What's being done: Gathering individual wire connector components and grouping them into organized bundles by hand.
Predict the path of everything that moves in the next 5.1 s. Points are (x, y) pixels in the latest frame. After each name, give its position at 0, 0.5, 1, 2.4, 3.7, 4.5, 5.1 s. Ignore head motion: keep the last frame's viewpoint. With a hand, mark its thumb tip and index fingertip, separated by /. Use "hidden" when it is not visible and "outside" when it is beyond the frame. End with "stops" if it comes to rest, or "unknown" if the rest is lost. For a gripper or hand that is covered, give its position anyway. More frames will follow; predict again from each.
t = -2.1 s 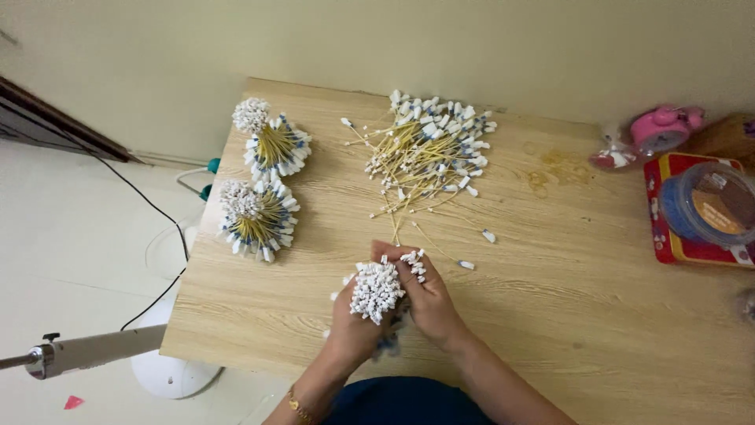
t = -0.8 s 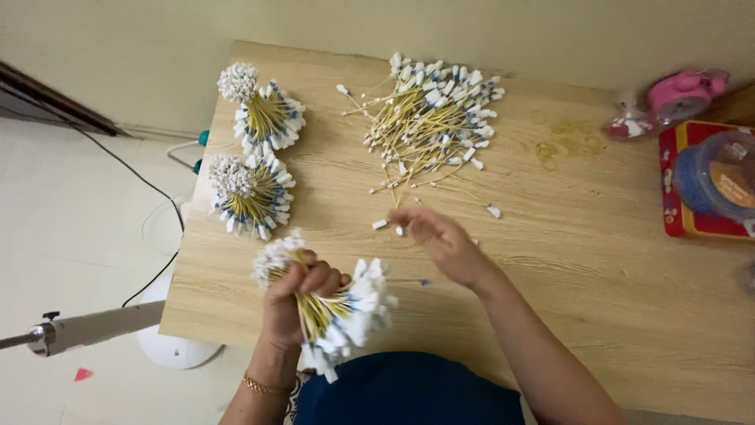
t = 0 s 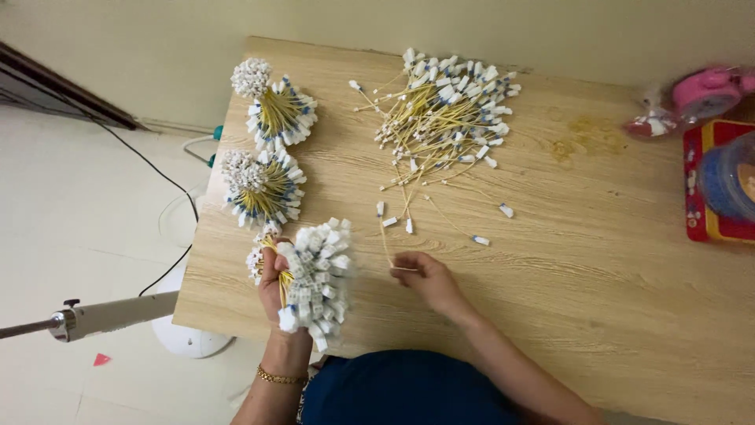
large bundle of yellow wires with white connectors: (303, 279) (323, 298) (315, 284) (350, 314) (358, 315) (385, 281) (386, 287)
single yellow wire with white connector: (386, 242) (399, 244) (481, 246) hidden hidden hidden hidden
left hand: (263, 250)/(272, 246) (333, 275)/(335, 277) (293, 250)/(311, 250) (343, 272)/(349, 275) (358, 282)/(361, 283) (404, 264)/(407, 250) (402, 269)/(404, 260)
right hand: (400, 276)/(398, 257) (430, 264)/(435, 243) (499, 195)/(504, 170) (435, 226)/(449, 218) (413, 186)/(432, 186) (411, 241)/(395, 228) (415, 253)/(409, 218)

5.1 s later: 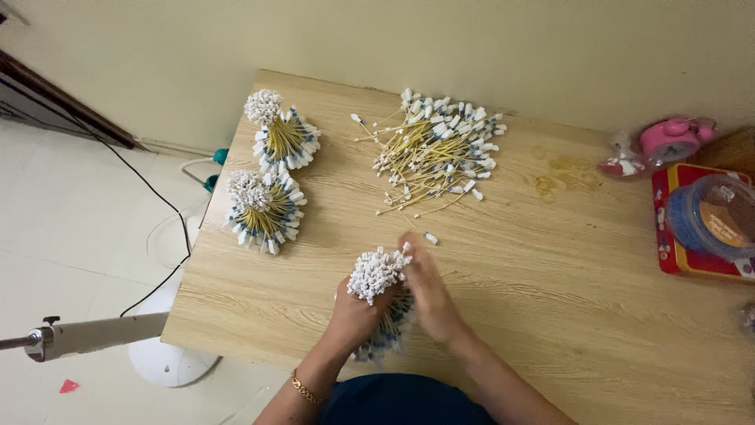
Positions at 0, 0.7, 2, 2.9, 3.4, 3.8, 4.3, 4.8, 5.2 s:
large bundle of yellow wires with white connectors: (381, 299) (381, 310) (391, 286) (352, 273) (374, 289) (372, 284) (358, 279) (356, 271) (363, 278)
left hand: (396, 283)/(399, 274) (383, 288)/(389, 288) (419, 275)/(412, 264) (388, 255)/(391, 241) (389, 259)/(390, 253) (380, 257)/(382, 258) (366, 252)/(365, 260) (387, 284)/(388, 263) (386, 287)/(387, 282)
right hand: (410, 264)/(404, 234) (488, 208)/(487, 198) (424, 268)/(417, 271) (425, 312)/(388, 265) (462, 295)/(422, 293) (462, 268)/(415, 237) (469, 277)/(436, 271) (405, 281)/(378, 219) (371, 291)/(376, 256)

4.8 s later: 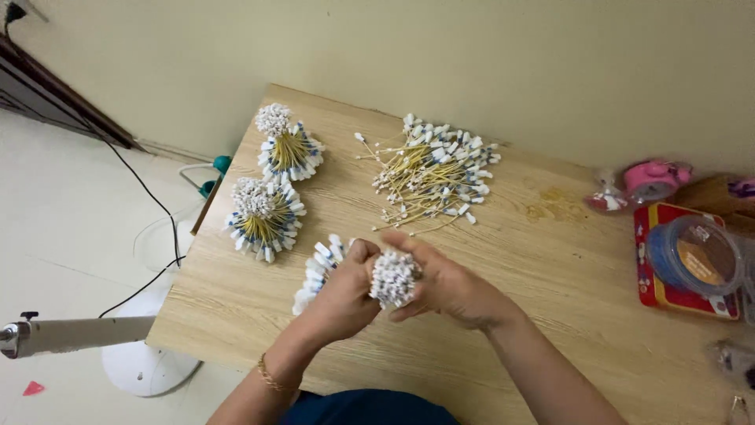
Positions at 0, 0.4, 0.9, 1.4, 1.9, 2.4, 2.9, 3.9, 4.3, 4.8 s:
large bundle of yellow wires with white connectors: (360, 280) (363, 288) (387, 281) (388, 286) (364, 271) (335, 184) (334, 183) (336, 201) stops
pile of loose yellow connector wires: (435, 170) (435, 170) (435, 170) (435, 170) (435, 170) (435, 170) (435, 170) (439, 166) (449, 200) (454, 242)
left hand: (387, 296)/(390, 276) (384, 300)/(385, 295) (382, 300)/(372, 273) (413, 293)/(413, 273) (403, 289)/(396, 262) (348, 170)/(348, 165) (338, 186)/(323, 168) (338, 227)/(297, 188) (381, 286)/(388, 263) (371, 283)/(377, 259)
right hand: (413, 291)/(386, 232) (372, 301)/(378, 267) (402, 282)/(401, 265) (430, 274)/(436, 294) (398, 234)/(368, 218) (428, 269)/(414, 269) (443, 273)/(441, 262) (416, 148)/(419, 134) (433, 181)/(441, 166) (446, 221)/(458, 209)

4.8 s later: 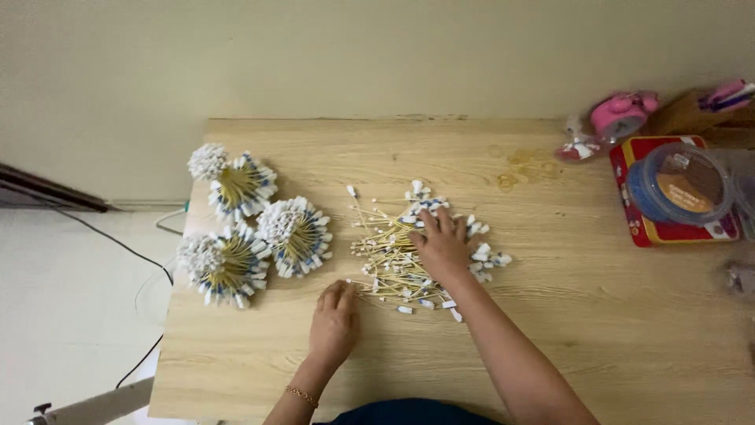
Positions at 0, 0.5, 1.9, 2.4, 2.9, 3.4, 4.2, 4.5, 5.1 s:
pile of loose yellow connector wires: (422, 251) (423, 261) stops
small bundle of yellow wires with white connectors: hidden hidden (385, 280) (388, 270) (340, 325) (322, 344) (325, 335) (320, 345) (321, 352)
single yellow wire with white connector: (359, 209) (359, 209) (359, 209) (359, 209) (359, 209) (349, 170) (372, 209) hidden hidden
left hand: (353, 311)/(352, 285) (345, 332)/(352, 309) (374, 275)/(401, 252) (356, 244)/(378, 230) (339, 307)/(357, 306) (317, 325)/(334, 324) (324, 315)/(340, 313) (319, 325)/(334, 322) (320, 333)/(334, 329)
right hand: (411, 230)/(423, 211) (379, 235)/(392, 199) (387, 283)/(384, 296) (395, 279)/(377, 271) (363, 278)/(357, 258) (367, 193)/(379, 179) (375, 231)/(383, 220) (384, 218)/(364, 199) (360, 236)/(366, 250)

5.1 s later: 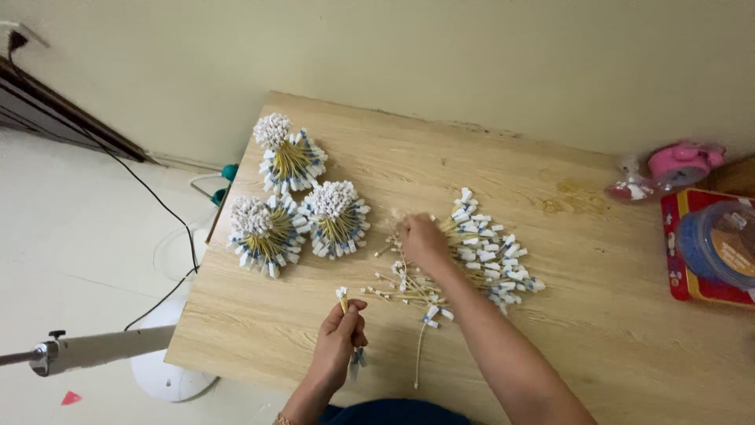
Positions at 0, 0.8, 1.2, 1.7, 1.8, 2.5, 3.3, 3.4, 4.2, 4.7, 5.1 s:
small bundle of yellow wires with white connectors: (350, 327) (353, 335) (397, 275) (407, 285) (407, 293) (357, 327) (367, 270) (372, 262) (361, 256) (347, 270) (358, 276)
left hand: (351, 309)/(365, 308) (354, 315)/(369, 316) (407, 285)/(414, 285) (414, 294)/(417, 296) (411, 301)/(417, 310) (358, 305)/(374, 307) (364, 247)/(378, 246) (370, 235)/(387, 232) (359, 227)/(374, 225) (344, 241)/(359, 238) (367, 294)/(375, 285)
right hand: (402, 224)/(406, 239) (392, 228)/(400, 241) (422, 258)/(399, 255) (440, 281)/(454, 232) (419, 302)/(418, 256) (445, 239)/(439, 233) (472, 239)/(463, 248) (463, 250)/(453, 251) (461, 258)/(444, 257) (389, 321)/(384, 298) (398, 315)/(395, 281)

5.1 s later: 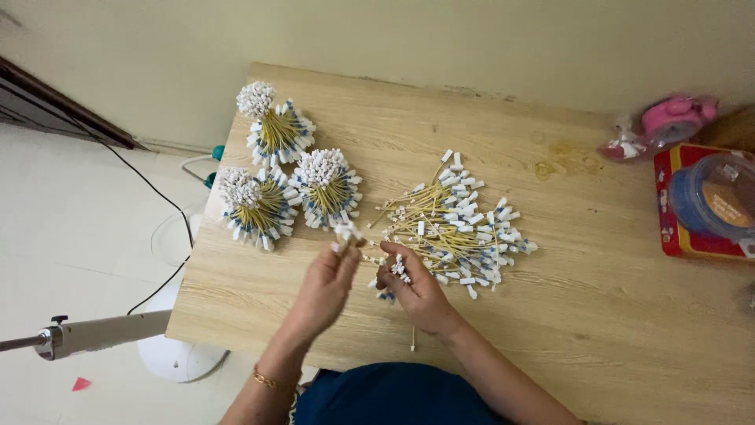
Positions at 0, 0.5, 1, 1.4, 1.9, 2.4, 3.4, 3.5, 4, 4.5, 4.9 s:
small bundle of yellow wires with white connectors: (344, 240) (368, 266) (372, 264) (382, 262) (386, 287) (385, 301) (335, 301) (337, 303) stops
left hand: (354, 257)/(362, 248) (381, 275)/(379, 253) (398, 282)/(396, 253) (401, 284)/(405, 276) (388, 266)/(401, 278) (382, 265)/(391, 268) (336, 276)/(348, 285) (338, 276)/(350, 284) stops
right hand: (386, 276)/(381, 243) (390, 272)/(394, 235) (388, 271)/(390, 243) (393, 268)/(400, 242) (434, 209)/(407, 186) (382, 270)/(358, 239) (492, 263)/(482, 254) (486, 264)/(483, 261) (444, 234)/(441, 225) (399, 246)/(403, 245) (402, 314)/(411, 317)

